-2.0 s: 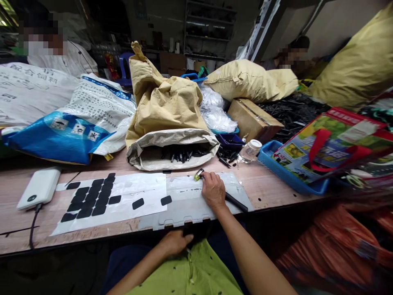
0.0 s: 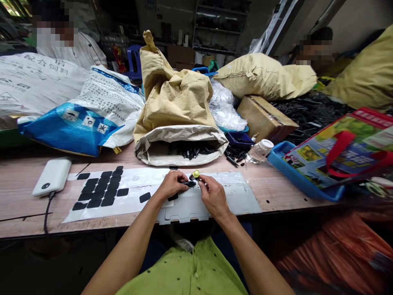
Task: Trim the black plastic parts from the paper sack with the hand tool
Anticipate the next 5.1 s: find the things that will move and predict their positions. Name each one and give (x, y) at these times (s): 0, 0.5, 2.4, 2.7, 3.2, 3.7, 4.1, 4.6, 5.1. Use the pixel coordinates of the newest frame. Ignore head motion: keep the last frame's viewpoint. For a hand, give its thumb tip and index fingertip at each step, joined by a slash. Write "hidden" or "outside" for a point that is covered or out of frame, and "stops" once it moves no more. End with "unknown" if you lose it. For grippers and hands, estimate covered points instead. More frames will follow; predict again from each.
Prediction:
small hammer with yellow tip and black handle: (196, 175) (192, 176) (210, 171) (210, 170) (210, 171) (210, 171) (211, 171) (191, 178) (196, 177)
left hand: (187, 187)/(187, 182) (187, 187)/(187, 182) (203, 232)/(196, 240) (207, 196)/(203, 205) (177, 151)/(173, 150) (190, 184)/(190, 180) stops
right hand: (202, 181)/(197, 176) (199, 183)/(194, 177) (215, 177)/(213, 172) (216, 176)/(213, 172) (216, 177)/(214, 172) (215, 177)/(213, 172) (217, 176)/(214, 171) (197, 184)/(192, 177) (201, 183)/(197, 176)

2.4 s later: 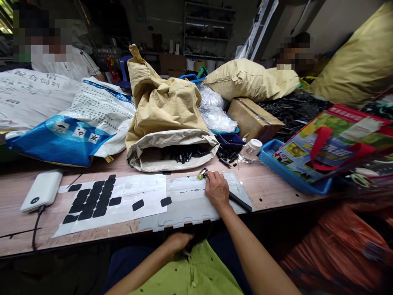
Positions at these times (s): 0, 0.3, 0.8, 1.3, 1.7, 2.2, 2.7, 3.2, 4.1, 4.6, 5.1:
small hammer with yellow tip and black handle: (203, 174) (203, 173) (203, 173) (203, 174) (204, 173) (183, 182) (188, 180) (199, 176) (200, 176) (199, 176) (189, 181)
left hand: (199, 236)/(192, 245) (199, 199)/(196, 208) (169, 156)/(166, 155) (184, 188)/(184, 184) (181, 189)/(182, 185) (182, 188)/(181, 187) (181, 188)/(182, 185) (181, 185)/(182, 185) (179, 181)/(179, 189) (183, 184)/(185, 183) (183, 184)/(184, 183)
right hand: (208, 179)/(206, 174) (208, 179)/(206, 174) (209, 179)/(206, 174) (208, 179)/(206, 174) (210, 178)/(206, 173) (189, 187)/(184, 181) (193, 186)/(189, 180) (206, 180)/(202, 176) (205, 181)/(203, 177) (205, 181)/(203, 177) (195, 186)/(191, 182)

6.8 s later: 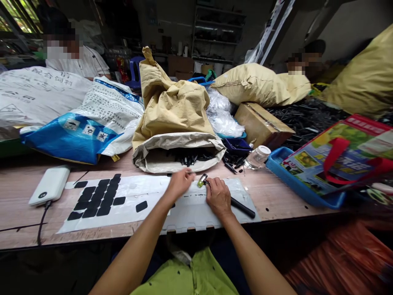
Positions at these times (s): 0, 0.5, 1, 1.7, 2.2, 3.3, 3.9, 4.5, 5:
small hammer with yellow tip and black handle: (203, 180) (203, 180) (203, 180) (203, 181) (207, 179) (190, 182) (208, 181) stops
black plastic part: hidden hidden hidden (185, 185) (185, 189) (185, 190) (185, 190) (184, 189) (194, 205)
left hand: (193, 177)/(191, 175) (172, 141)/(168, 139) (181, 154)/(177, 154) (182, 189)/(184, 183) (182, 192)/(183, 187) (183, 193)/(184, 189) (181, 193)/(184, 189) (182, 192)/(184, 188) (189, 208)/(192, 206)
right hand: (208, 185)/(207, 181) (209, 185)/(207, 182) (209, 185)/(207, 182) (208, 185)/(207, 181) (212, 184)/(208, 179) (194, 190)/(190, 185) (214, 186)/(211, 181) stops

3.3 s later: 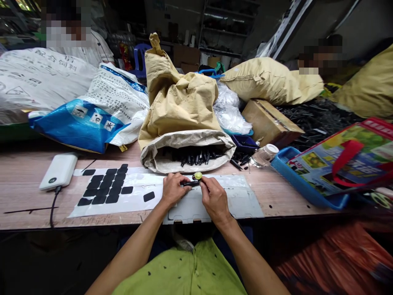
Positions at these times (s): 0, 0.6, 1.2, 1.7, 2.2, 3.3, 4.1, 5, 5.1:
small hammer with yellow tip and black handle: (198, 176) (214, 177) (214, 176) (213, 177) (214, 176) (214, 176) (207, 176) (203, 176) (209, 174)
black plastic part: (191, 184) (191, 184) (190, 183) (201, 199) hidden hidden hidden hidden hidden
left hand: (189, 187)/(190, 183) (187, 187)/(190, 182) (188, 186)/(190, 182) (197, 202)/(199, 199) unknown
right hand: (202, 184)/(197, 179) (220, 181)/(217, 176) (218, 181)/(217, 177) (218, 181)/(217, 177) (218, 181)/(218, 177) (218, 181)/(217, 177) (213, 183)/(209, 177) (209, 183)/(204, 177) (214, 182)/(210, 175)

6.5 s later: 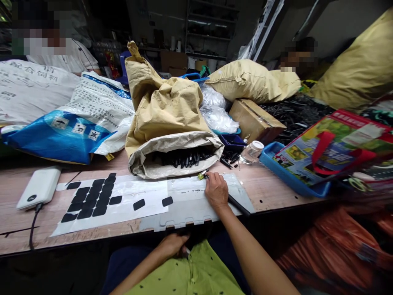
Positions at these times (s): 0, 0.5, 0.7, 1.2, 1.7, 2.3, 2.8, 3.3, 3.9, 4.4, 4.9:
small hammer with yellow tip and black handle: (203, 175) (203, 176) (203, 175) (203, 175) (202, 175) (203, 174) (186, 182) (184, 184) (182, 182) (186, 180) (191, 179)
black plastic part: hidden hidden (173, 163) (182, 185) (183, 185) (184, 186) (181, 187) (180, 187) (179, 187) (181, 188) (183, 186)
left hand: (195, 235)/(188, 251) (178, 166)/(175, 166) (177, 165)/(173, 167) (180, 190)/(179, 185) (181, 189)/(181, 185) (181, 190)/(182, 185) (181, 190)/(181, 185) (181, 191)/(181, 186) stops
right hand: (209, 180)/(207, 175) (209, 180)/(206, 175) (208, 180)/(207, 175) (208, 180)/(206, 175) (208, 180)/(207, 174) (209, 179)/(205, 174) (191, 189)/(186, 184) (189, 189)/(184, 185) (189, 188)/(184, 184) (191, 186)/(185, 182) (195, 186)/(191, 181)

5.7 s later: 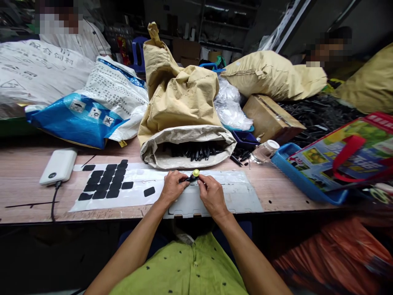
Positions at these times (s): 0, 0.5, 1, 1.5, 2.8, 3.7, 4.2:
small hammer with yellow tip and black handle: (196, 175) (198, 170) (211, 170) (216, 168) (206, 171) (222, 169) (223, 169)
black plastic part: (189, 179) (191, 178) (193, 180) (193, 178) (194, 178) (210, 222) hidden
left hand: (188, 182)/(189, 178) (188, 182)/(189, 178) (187, 179)/(189, 177) (187, 179)/(189, 177) (191, 179)/(191, 178) (202, 214)/(196, 228) (210, 205)/(207, 211)
right hand: (201, 180)/(196, 175) (202, 178)/(197, 171) (215, 176)/(211, 171) (220, 175)/(216, 169) (213, 178)/(208, 172) (226, 175)/(226, 170) (226, 175)/(226, 170)

